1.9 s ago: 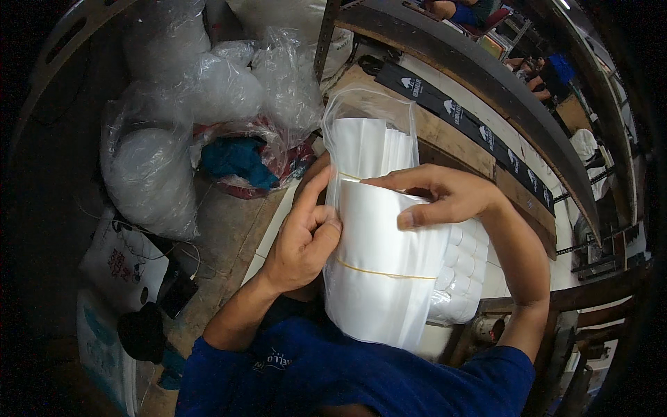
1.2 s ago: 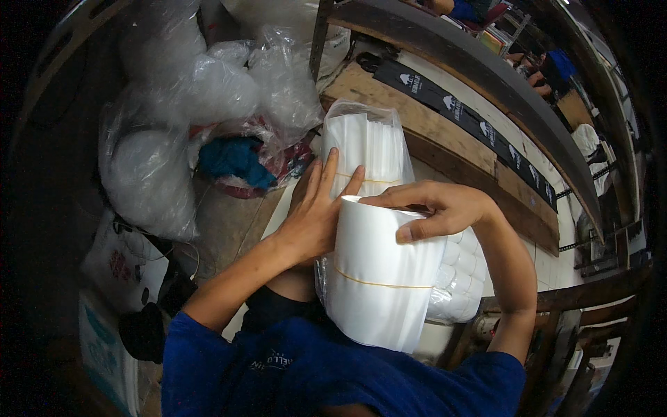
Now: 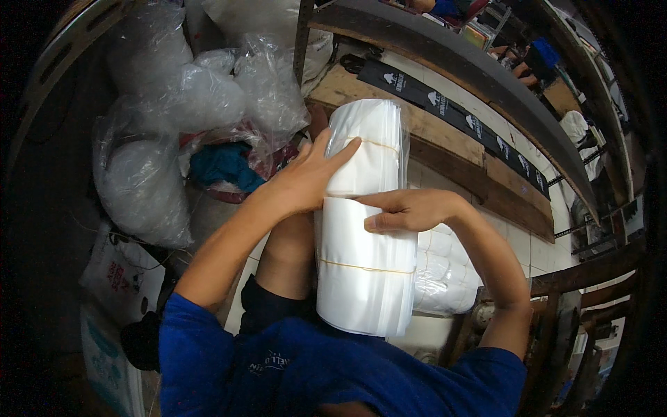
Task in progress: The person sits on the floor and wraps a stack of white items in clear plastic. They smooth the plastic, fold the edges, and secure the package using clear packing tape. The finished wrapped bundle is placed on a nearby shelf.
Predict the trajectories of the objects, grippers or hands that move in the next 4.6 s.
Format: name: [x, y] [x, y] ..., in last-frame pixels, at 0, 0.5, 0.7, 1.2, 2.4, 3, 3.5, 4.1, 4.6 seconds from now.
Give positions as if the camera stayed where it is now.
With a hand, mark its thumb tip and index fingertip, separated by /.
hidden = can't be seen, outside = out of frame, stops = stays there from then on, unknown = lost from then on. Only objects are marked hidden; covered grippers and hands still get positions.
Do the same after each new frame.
clear plastic wrapping bag: [365, 188] [358, 193] [362, 192] [367, 202] [372, 212] [371, 217] [372, 223] [372, 217] [391, 219]
left hand: [336, 196]/[349, 139] [317, 221]/[317, 180] [313, 241]/[318, 226] [319, 230]/[322, 219] [340, 293]/[342, 268] [344, 309]/[350, 291] [345, 311]/[351, 299] [350, 309]/[358, 302] [350, 291]/[358, 288]
right hand: [367, 225]/[349, 205] [363, 219]/[378, 217] [369, 213]/[391, 213] [393, 316]/[423, 248] [368, 313]/[352, 297] [374, 289]/[363, 272] [386, 299]/[403, 241] [415, 242]/[409, 220] [457, 226]/[442, 216]

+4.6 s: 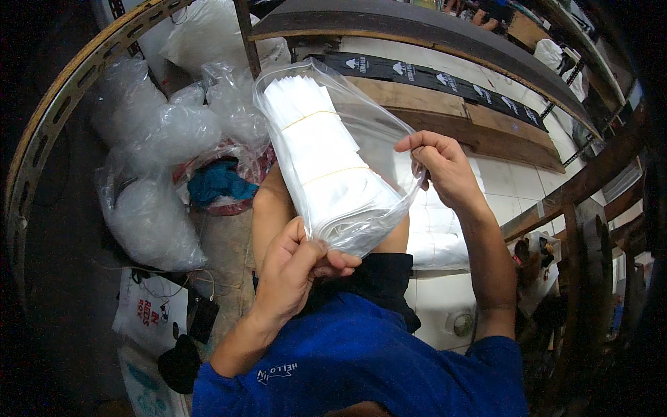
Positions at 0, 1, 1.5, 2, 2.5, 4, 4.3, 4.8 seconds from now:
stack of rubber-banded white bundles: [328, 162] [344, 162] [328, 169] [319, 171] [324, 166] [335, 206] [319, 203] [316, 201]
clear plastic wrapping bag: [342, 162] [349, 157] [332, 164] [326, 171] [326, 169] [345, 202] [328, 201] [324, 205]
left hand: [320, 236]/[330, 233] [305, 95]/[283, 85] [299, 91]/[283, 84] [302, 181]/[269, 151] [258, 142]/[268, 125] [290, 190]/[310, 177] [285, 189]/[307, 175] [318, 292]/[315, 250]
right hand: [416, 154]/[398, 149] [357, 112]/[354, 99] [342, 114]/[326, 101] [369, 91]/[361, 92] [364, 118]/[348, 116] [420, 172]/[411, 152] [363, 261]/[327, 240] [353, 293]/[315, 263]

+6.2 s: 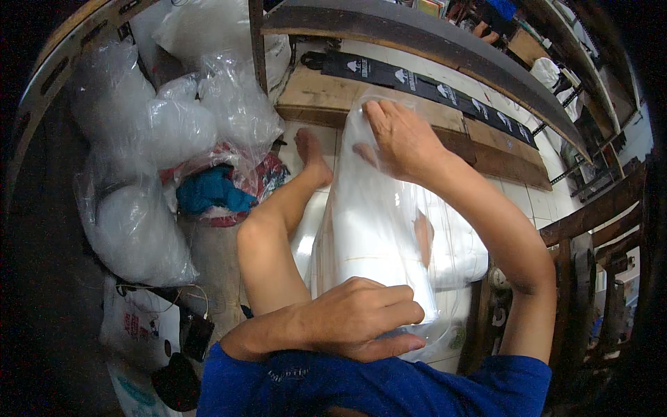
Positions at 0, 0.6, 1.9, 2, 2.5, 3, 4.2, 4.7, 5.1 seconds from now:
stack of rubber-banded white bundles: [375, 229] [380, 236] [382, 242] [382, 241] [386, 240] [381, 246] [361, 240] [366, 243] [361, 239]
clear plastic wrapping bag: [384, 229] [386, 230] [393, 238] [393, 238] [391, 239] [385, 245] [374, 232] [386, 230] [378, 226]
left hand: [411, 340]/[414, 318] [391, 110]/[380, 113] [345, 144]/[363, 156] [342, 146]/[362, 157] [344, 147]/[357, 162] [336, 148]/[354, 157] [371, 122]/[360, 123] [379, 95]/[383, 106] [369, 93]/[376, 103]
right hand: [366, 139]/[373, 113] [385, 137]/[389, 126] [374, 140]/[377, 144] [374, 144]/[375, 143] [374, 145]/[380, 148] [369, 151]/[366, 141] [363, 157]/[358, 140] [352, 174]/[348, 149] [342, 164]/[349, 153]

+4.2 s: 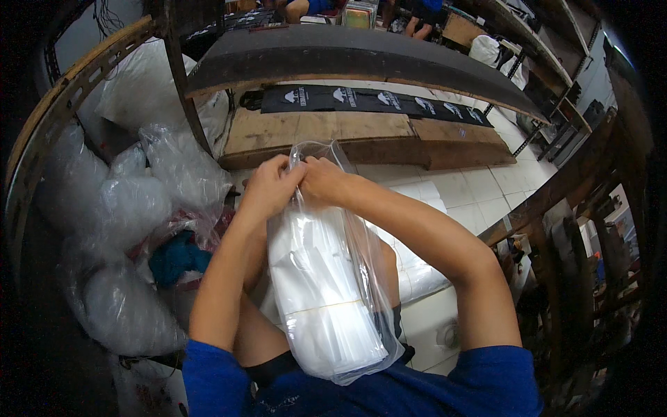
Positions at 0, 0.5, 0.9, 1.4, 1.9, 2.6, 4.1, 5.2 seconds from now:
stack of rubber-banded white bundles: [321, 281] [327, 283] [320, 281] [320, 280] [323, 277] [319, 278] [326, 268] [334, 269]
left hand: [299, 168]/[291, 170] [301, 139]/[308, 148] [289, 141]/[300, 148] [277, 139]/[289, 146] [276, 227]/[274, 199] [318, 229]/[288, 221] [321, 271]/[309, 238] [280, 215]/[280, 213]
right hand: [304, 201]/[297, 184] [298, 219]/[290, 194] [286, 212]/[292, 198] [316, 178]/[316, 147] [337, 170]/[331, 170] [321, 180]/[310, 170] [349, 163]/[340, 141] [290, 209]/[279, 196]

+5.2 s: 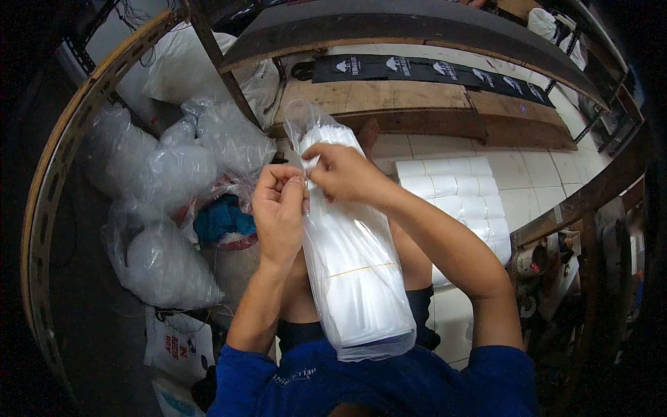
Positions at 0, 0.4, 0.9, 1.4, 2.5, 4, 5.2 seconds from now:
stack of rubber-banded white bundles: [352, 238] [352, 235] [353, 239] [354, 239] [350, 241] [343, 232] [337, 243]
clear plastic wrapping bag: [352, 238] [352, 235] [349, 238] [352, 239] [348, 241] [339, 234] [336, 246]
left hand: [296, 177]/[296, 175] [298, 173]/[300, 172] [296, 179]/[299, 175] [329, 178]/[334, 177] [311, 173]/[316, 171] [305, 115]/[306, 99] [290, 150]/[289, 134]
right hand: [313, 172]/[307, 159] [336, 189]/[322, 171] [370, 328]/[351, 278] [331, 330]/[325, 282] [353, 357]/[346, 329] [340, 183]/[340, 142] [301, 197]/[298, 162]

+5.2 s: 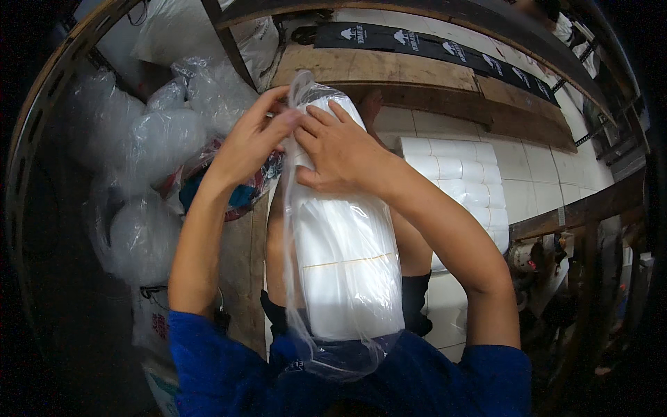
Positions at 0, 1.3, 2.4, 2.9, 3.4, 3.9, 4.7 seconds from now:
stack of rubber-banded white bundles: [342, 224] [356, 226] [359, 215] [380, 225] [368, 216] [369, 224] [306, 215]
clear plastic wrapping bag: [340, 227] [353, 226] [359, 215] [380, 225] [366, 218] [369, 224] [302, 222]
left hand: [297, 114]/[295, 96] [353, 142]/[364, 130] [373, 164]/[380, 151] [348, 167]/[383, 147] [291, 83]/[316, 74] [324, 73]/[319, 77] [300, 60]/[303, 45]
right hand: [303, 168]/[301, 128] [326, 350]/[312, 303] [349, 352]/[330, 314] [345, 331]/[312, 315] [351, 362]/[352, 353] [366, 368]/[370, 362] [466, 301]/[480, 287]

